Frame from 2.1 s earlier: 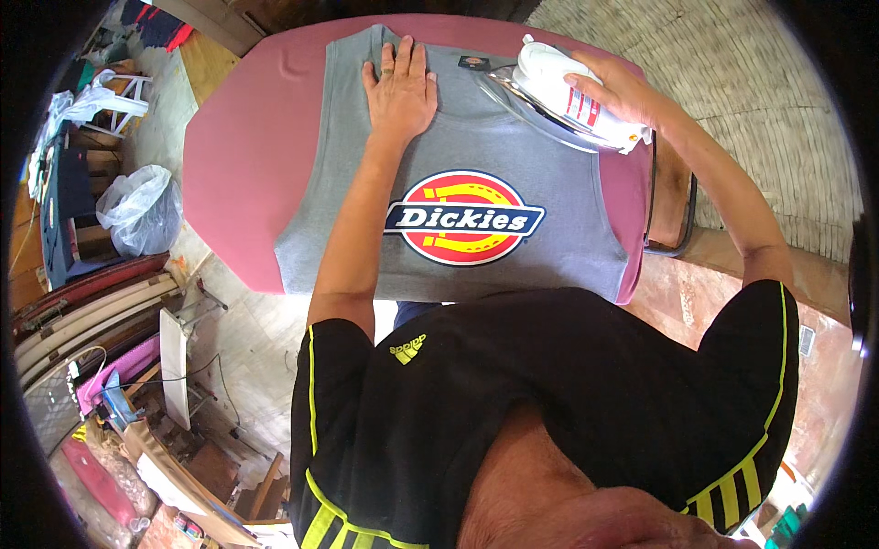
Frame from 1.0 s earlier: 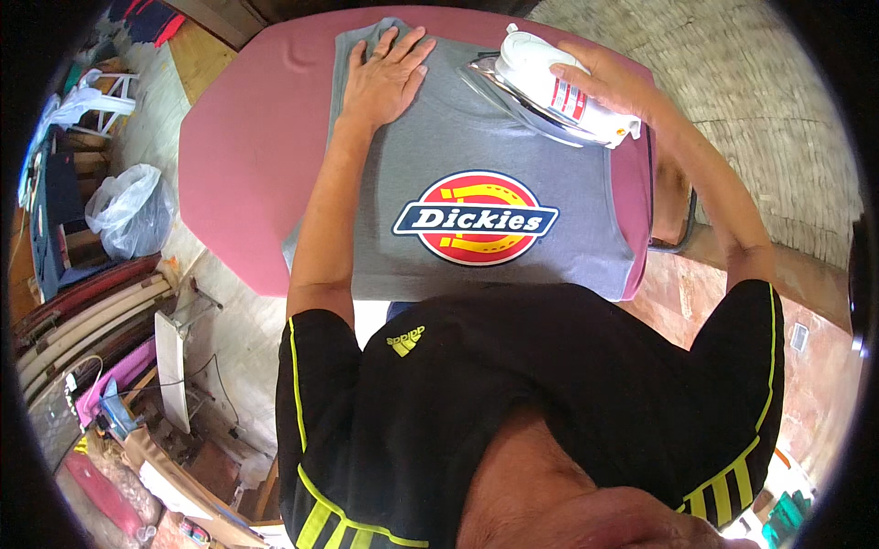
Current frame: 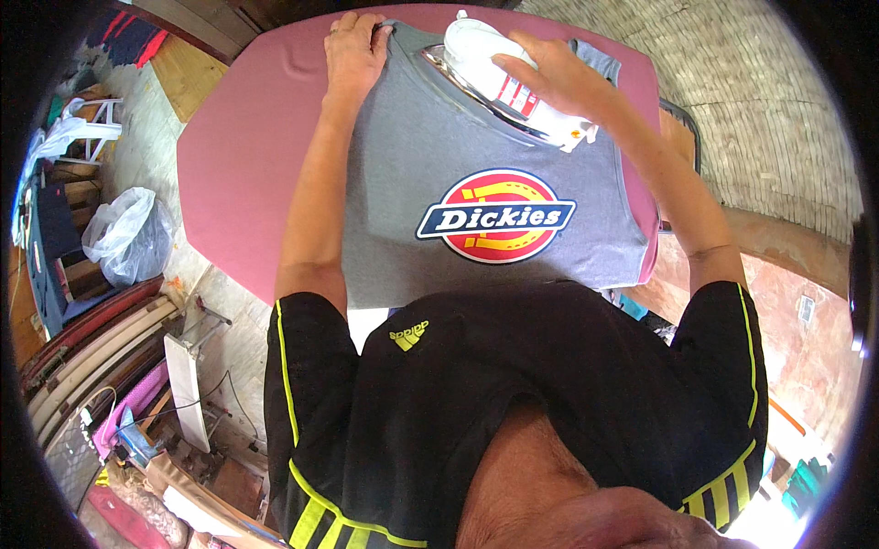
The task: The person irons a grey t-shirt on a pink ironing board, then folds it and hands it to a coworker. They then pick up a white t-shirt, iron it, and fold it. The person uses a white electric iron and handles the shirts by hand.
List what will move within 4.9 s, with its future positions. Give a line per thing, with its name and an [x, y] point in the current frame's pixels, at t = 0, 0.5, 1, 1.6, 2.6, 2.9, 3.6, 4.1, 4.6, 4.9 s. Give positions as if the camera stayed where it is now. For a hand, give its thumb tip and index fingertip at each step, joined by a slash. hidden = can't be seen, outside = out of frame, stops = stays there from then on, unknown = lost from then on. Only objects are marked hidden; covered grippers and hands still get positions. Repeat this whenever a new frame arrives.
white electric iron: [505, 82] [622, 94] [556, 91] [636, 160] [612, 126] [624, 214] [613, 133] [594, 131] [506, 125] [479, 121]
left hand: [388, 30]/[381, 18] [477, 78]/[486, 61] [434, 89]/[401, 55] [541, 132]/[546, 94] [540, 121]/[549, 88] [534, 117]/[544, 86] [534, 118]/[543, 79] [419, 81]/[381, 50] [377, 66]/[376, 42] [373, 61]/[382, 38]
right hand: [498, 63]/[507, 54] [628, 66]/[620, 62] [553, 71]/[552, 52] [654, 136]/[651, 122] [621, 69]/[626, 74] [637, 193]/[646, 178] [623, 106]/[633, 94] [607, 120]/[603, 98] [511, 112]/[511, 91] [478, 107]/[483, 86]

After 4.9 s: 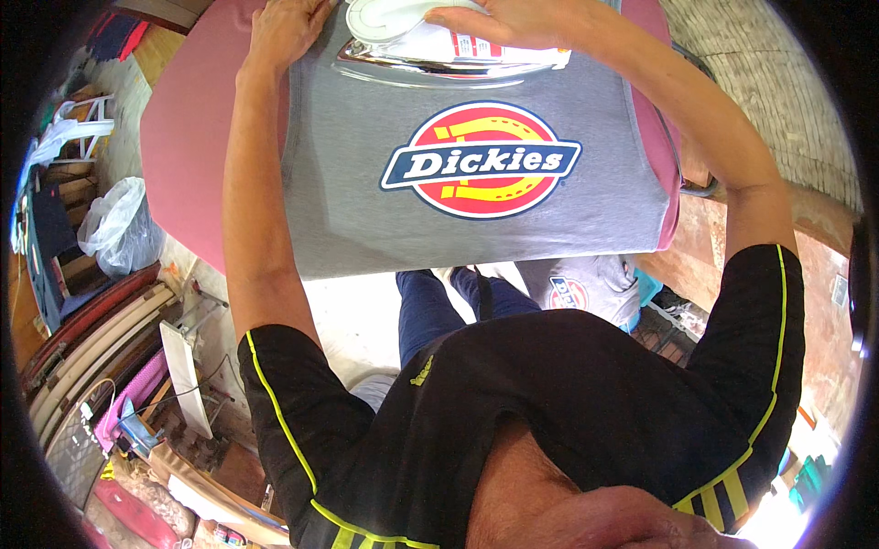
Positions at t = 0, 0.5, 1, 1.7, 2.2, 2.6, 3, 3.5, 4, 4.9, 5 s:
white electric iron: [446, 41] outside outside [348, 6] [353, 31] [264, 253] [259, 282] [734, 206] [735, 212] [714, 135] [719, 142]
grey Dickies tank top: [475, 137] [475, 137] [475, 137] [475, 137] [475, 137] [475, 137] [475, 137] [475, 137] [475, 137] [450, 119] [452, 120]
left hand: [331, 4]/outside outside outside outside [277, 217]/[265, 222] [242, 248]/[237, 242] [290, 327]/[299, 302] [642, 214]/[641, 166] [604, 302]/[612, 286] [282, 238]/[255, 229] [279, 239]/[253, 230]
right hand: [441, 22]/[448, 3] outside outside outside outside [287, 201]/[284, 167] [229, 276]/[233, 230] [673, 16]/[660, 23] [744, 146]/[726, 152] [721, 97]/[721, 100] [726, 108]/[737, 105]

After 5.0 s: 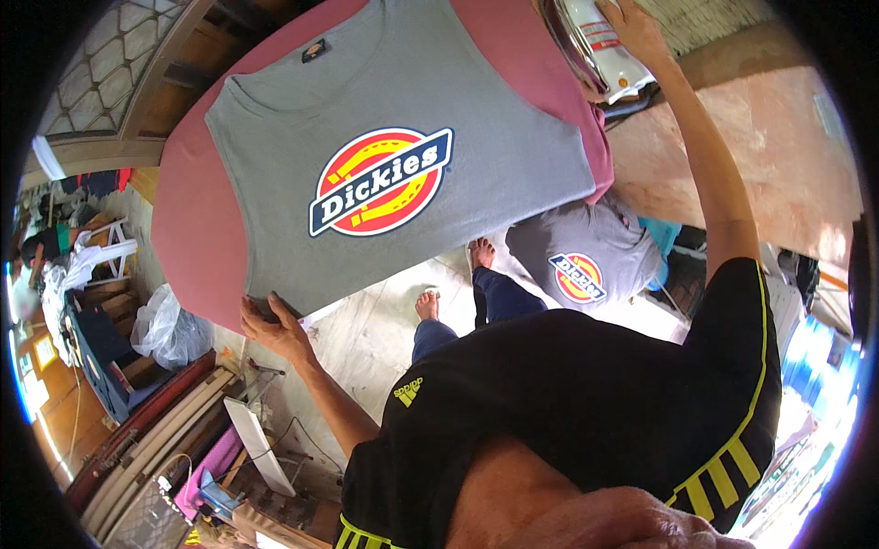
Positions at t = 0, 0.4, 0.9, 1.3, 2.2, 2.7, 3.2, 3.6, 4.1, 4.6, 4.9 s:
grey Dickies tank top: [374, 158] [376, 168] [438, 318] [550, 396] [582, 264] [577, 262] [572, 258] stops
wrinkled grey Dickies shirt: [255, 304] [255, 304] [255, 304] [255, 304] [255, 304] [255, 304] [255, 304] [255, 304] [277, 283] [282, 288] [282, 292]
left hand: [268, 297]/[250, 297] [272, 300]/[261, 299] [216, 362]/[207, 348] [391, 324]/[395, 305] [481, 235]/[478, 232] [479, 241]/[472, 231] [465, 307]/[460, 293] [350, 311]/[344, 307] [249, 280]/[244, 280] [258, 289]/[254, 288] [274, 310]/[267, 308]
right hand: [603, 6]/outside [573, 157]/[589, 145] [681, 317]/[682, 305] [684, 412]/[696, 397] [616, 338]/[618, 336] [606, 344]/[609, 340] [565, 284]/[573, 268] [393, 278]/[375, 272] [319, 212]/[315, 189] [322, 214]/[318, 187] [312, 216]/[309, 193]

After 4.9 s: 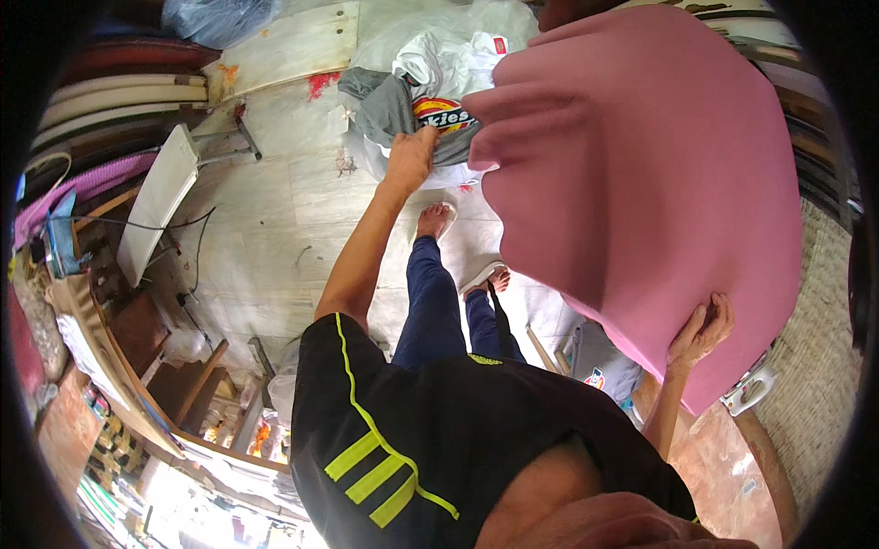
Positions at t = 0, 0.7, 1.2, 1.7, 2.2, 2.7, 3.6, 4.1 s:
wrinkled grey Dickies shirt: [409, 115] [365, 212] [473, 313] [646, 49] [691, 169] [691, 169] [689, 164] [679, 145]
left hand: [430, 146]/[431, 137] [427, 281]/[426, 270] [437, 401]/[429, 392] unknown
right hand: [705, 304]/[717, 291] [560, 335]/[573, 293] [525, 407]/[507, 374] unknown

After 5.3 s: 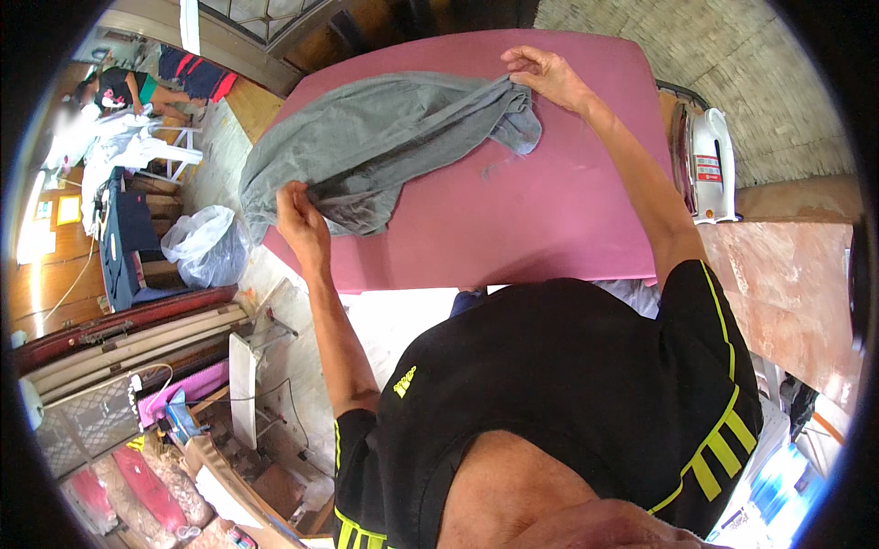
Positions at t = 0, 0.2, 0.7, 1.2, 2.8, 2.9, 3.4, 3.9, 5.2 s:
wrinkled grey Dickies shirt: [378, 144] [377, 142] [352, 138] [292, 134] [140, 350] [151, 422] [341, 380] [284, 371] [290, 342]
left hand: [302, 194]/[308, 187] [283, 186]/[289, 163] [196, 178]/[196, 142] [128, 271]/[136, 247] unknown
right hand: [514, 72]/[506, 62] [512, 92]/[505, 79] [493, 73]/[483, 78] outside/[470, 0] [95, 257]/[95, 238] [235, 291]/[232, 275] [229, 256]/[237, 239] [163, 245]/[166, 235] [221, 214]/[219, 211]

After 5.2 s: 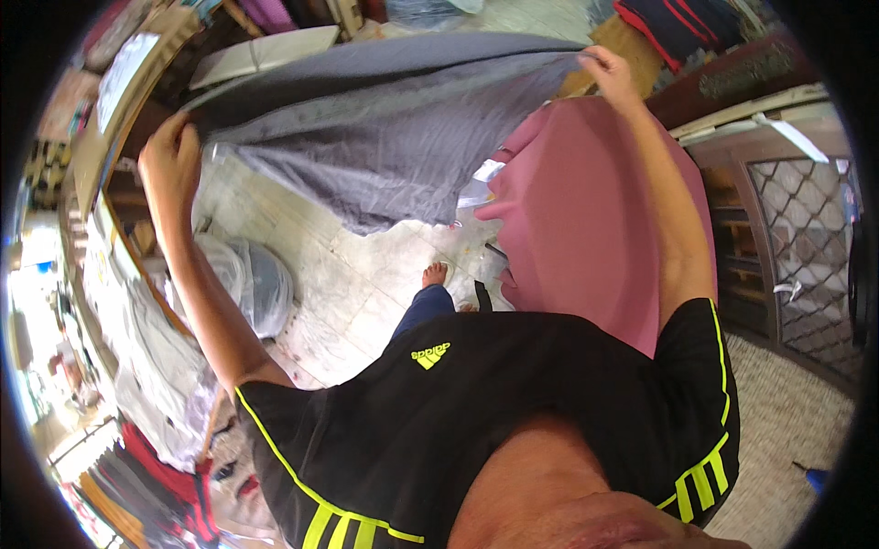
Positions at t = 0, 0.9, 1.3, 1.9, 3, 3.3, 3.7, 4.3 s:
wrinkled grey Dickies shirt: [391, 130] [450, 179] [472, 220] [477, 240] [406, 188] [422, 173] [414, 133] [426, 120]
left hand: [188, 129]/[189, 114] [303, 261]/[326, 250] [337, 338]/[347, 330] [374, 363]/[383, 357] [307, 205]/[327, 188] [292, 176]/[306, 161] [271, 136]/[282, 110] [289, 134]/[292, 105]
right hand: [578, 60]/[576, 54] [615, 103]/[612, 94] [619, 95]/[610, 92] [623, 100]/[617, 92] [586, 81]/[592, 74] [590, 89]/[589, 83] [593, 101]/[591, 85] [585, 110]/[587, 88]

